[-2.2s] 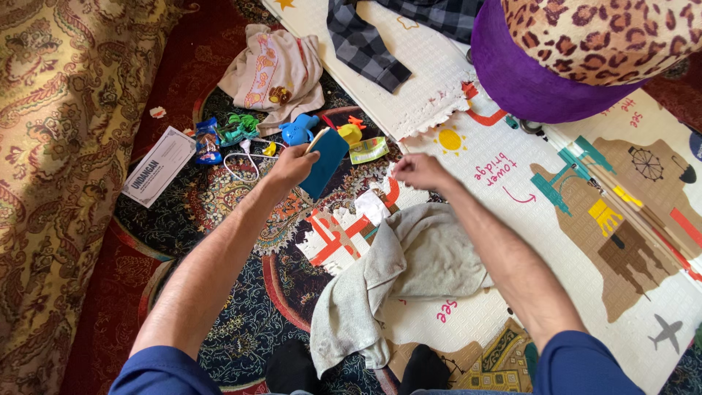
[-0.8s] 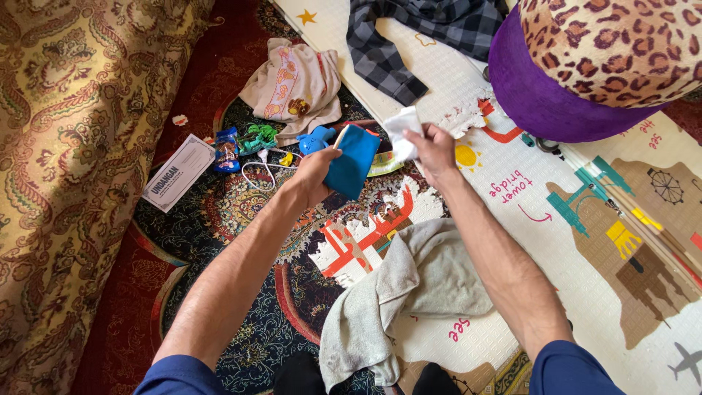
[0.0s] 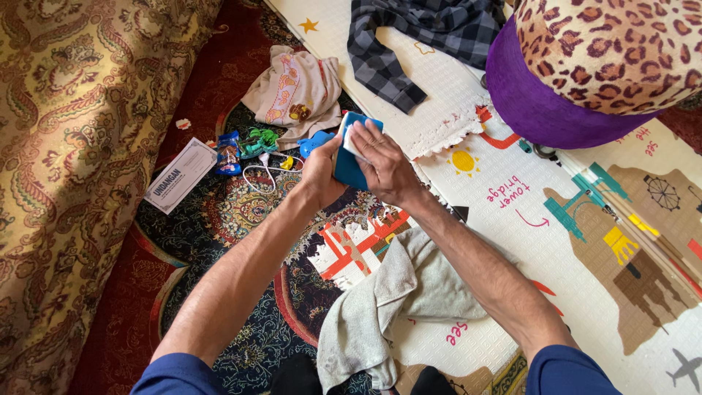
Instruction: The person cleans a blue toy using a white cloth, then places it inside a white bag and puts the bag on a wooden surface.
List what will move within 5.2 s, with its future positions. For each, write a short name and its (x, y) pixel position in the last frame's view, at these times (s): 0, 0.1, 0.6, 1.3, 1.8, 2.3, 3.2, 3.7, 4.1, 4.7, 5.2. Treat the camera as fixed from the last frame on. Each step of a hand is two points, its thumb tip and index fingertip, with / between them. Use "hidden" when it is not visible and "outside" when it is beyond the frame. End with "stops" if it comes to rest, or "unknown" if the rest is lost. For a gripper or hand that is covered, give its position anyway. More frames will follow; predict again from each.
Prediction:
blue pouch with zigzag pattern and red tab: (353, 151) (351, 150) (347, 140) (364, 152) (396, 139) (388, 145) (373, 132) (368, 133) (375, 153) (373, 143) (376, 151)
small white cloth: (354, 138) (350, 149) (367, 178) (368, 125) (409, 163) (423, 157) (393, 167) (376, 173) (378, 130) (378, 168) (379, 202)
left hand: (337, 134)/(355, 137) (332, 133)/(350, 136) (324, 128)/(340, 133) (351, 125)/(366, 126) (368, 130)/(376, 102) (389, 151)/(383, 115) (355, 129)/(370, 122) (349, 122)/(363, 112) (364, 129)/(382, 123) (354, 136)/(370, 130) (357, 129)/(375, 124)
right hand: (359, 156)/(354, 133) (355, 163)/(347, 139) (371, 182)/(360, 174) (377, 145)/(367, 119) (411, 133)/(391, 126) (410, 134)/(400, 125) (373, 168)/(362, 143) (382, 172)/(366, 154) (388, 145)/(378, 121) (375, 197)/(357, 172) (388, 205)/(370, 204)

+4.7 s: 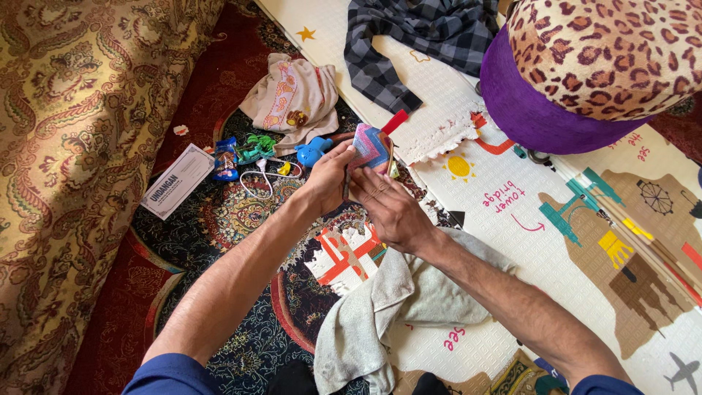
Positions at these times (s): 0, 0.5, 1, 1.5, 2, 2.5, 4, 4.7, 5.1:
blue pouch with zigzag pattern and red tab: (370, 153) (372, 160) (365, 168) (362, 168) (362, 157) (385, 159) (342, 167) (352, 163) (364, 168)
small white cloth: (374, 177) (375, 209) (368, 142) (392, 161) (411, 178) (428, 167) (402, 218) (394, 221) (394, 221)
left hand: (350, 146)/(366, 139) (354, 139)/(371, 134) (355, 140)/(373, 139) (343, 150)/(357, 145) (346, 135)/(356, 125) (367, 140)/(374, 135) (325, 158)/(328, 160) (338, 166)/(335, 167) (347, 176)/(347, 171)
right hand: (372, 205)/(353, 181) (384, 213)/(366, 212) (376, 163)/(363, 146) (364, 226)/(342, 219) (415, 161)/(396, 157) (411, 141)/(406, 142) (403, 219)/(405, 199) (381, 170)/(373, 177) (389, 171)/(391, 170)

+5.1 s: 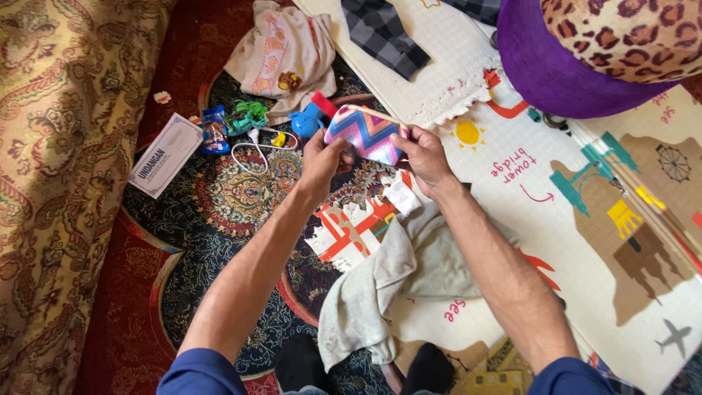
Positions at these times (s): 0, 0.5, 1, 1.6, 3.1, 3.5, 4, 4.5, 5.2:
blue pouch with zigzag pattern and red tab: (364, 135) (387, 121) outside hidden hidden hidden hidden hidden hidden
left hand: (345, 144)/(345, 139) (358, 129)/(365, 115) (414, 22)/(423, 8) unknown
right hand: (392, 139)/(394, 137) (425, 117)/(421, 116) outside unknown

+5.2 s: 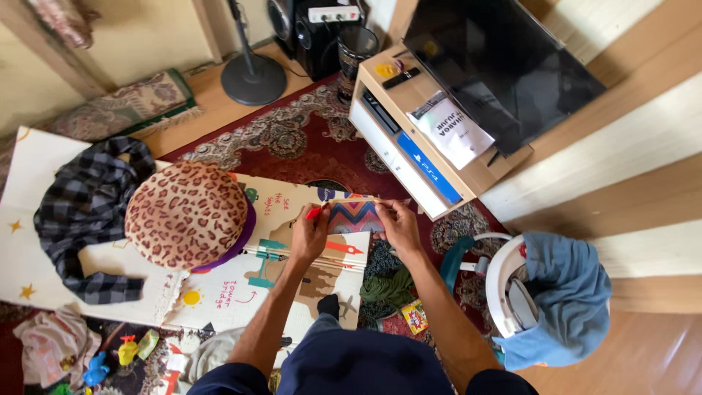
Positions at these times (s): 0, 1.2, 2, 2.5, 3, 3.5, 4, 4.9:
blue pouch with zigzag pattern and red tab: (354, 215) (422, 117) (442, 112) (438, 126) (446, 121) (454, 109) (462, 96) (457, 63)
white plastic bag with black lettering: (451, 129) (451, 129) (451, 129) (451, 129) (446, 110) (450, 109) (456, 131) (443, 131)
left hand: (327, 209)/(323, 216) (404, 112)/(402, 121) (426, 117)/(431, 118) (422, 132)/(425, 133) (432, 126)/(435, 129) (437, 114)/(440, 114) (444, 100)/(447, 101) (443, 65)/(439, 71)
right hand: (379, 210)/(374, 208) (440, 105)/(434, 114) (466, 99)/(464, 107) (476, 123)/(477, 129) (474, 103)/(475, 105) (470, 77)/(471, 84) (484, 75)/(475, 75) (486, 90)/(484, 88)

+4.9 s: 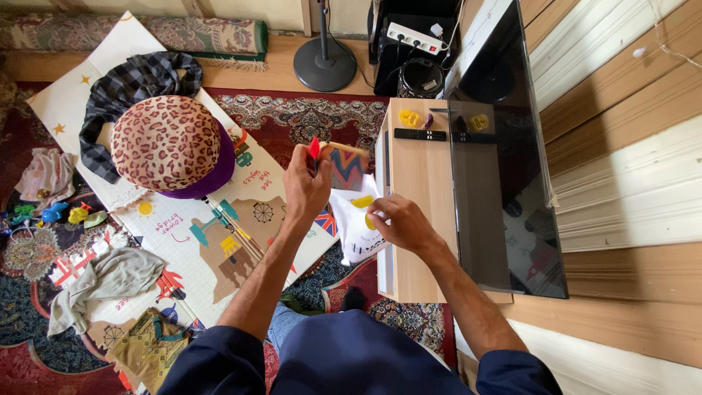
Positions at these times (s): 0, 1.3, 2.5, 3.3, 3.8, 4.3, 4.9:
white plastic bag with black lettering: (358, 223) (381, 211) (401, 203) (420, 166) (412, 172) (408, 178) (413, 195)
left hand: (324, 158)/(319, 161) (369, 194)/(360, 190) (383, 206)/(382, 207) (411, 188)/(405, 177) (411, 170)/(398, 172) (398, 179)/(401, 170) (402, 190)/(402, 183)
right hand: (371, 216)/(371, 213) (399, 206)/(401, 200) (433, 188)/(433, 182) (423, 181)/(425, 172) (413, 193)/(413, 187) (412, 191)/(421, 177) (405, 209)/(417, 193)

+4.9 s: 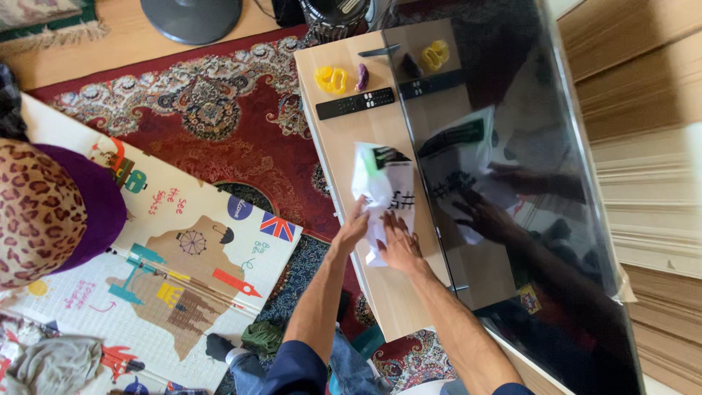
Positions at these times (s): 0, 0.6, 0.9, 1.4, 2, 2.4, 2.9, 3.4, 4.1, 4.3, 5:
white plastic bag with black lettering: (384, 200) (403, 202) (407, 212) (416, 233) (408, 230) (413, 251) (393, 264) stops
left hand: (368, 213)/(364, 197) (364, 227)/(356, 207) (356, 244)/(343, 221) (331, 276)/(314, 251) (319, 284)/(300, 259) (295, 307)/(274, 284) (216, 369)/(185, 350) outside outside outside outside
right hand: (380, 244)/(388, 213) (413, 244)/(419, 233) (415, 255)/(423, 244) (413, 271)/(422, 246) (410, 273)/(421, 247) (381, 300)/(389, 268) (302, 344)/(301, 308) (214, 392)/(206, 353) outside outside outside

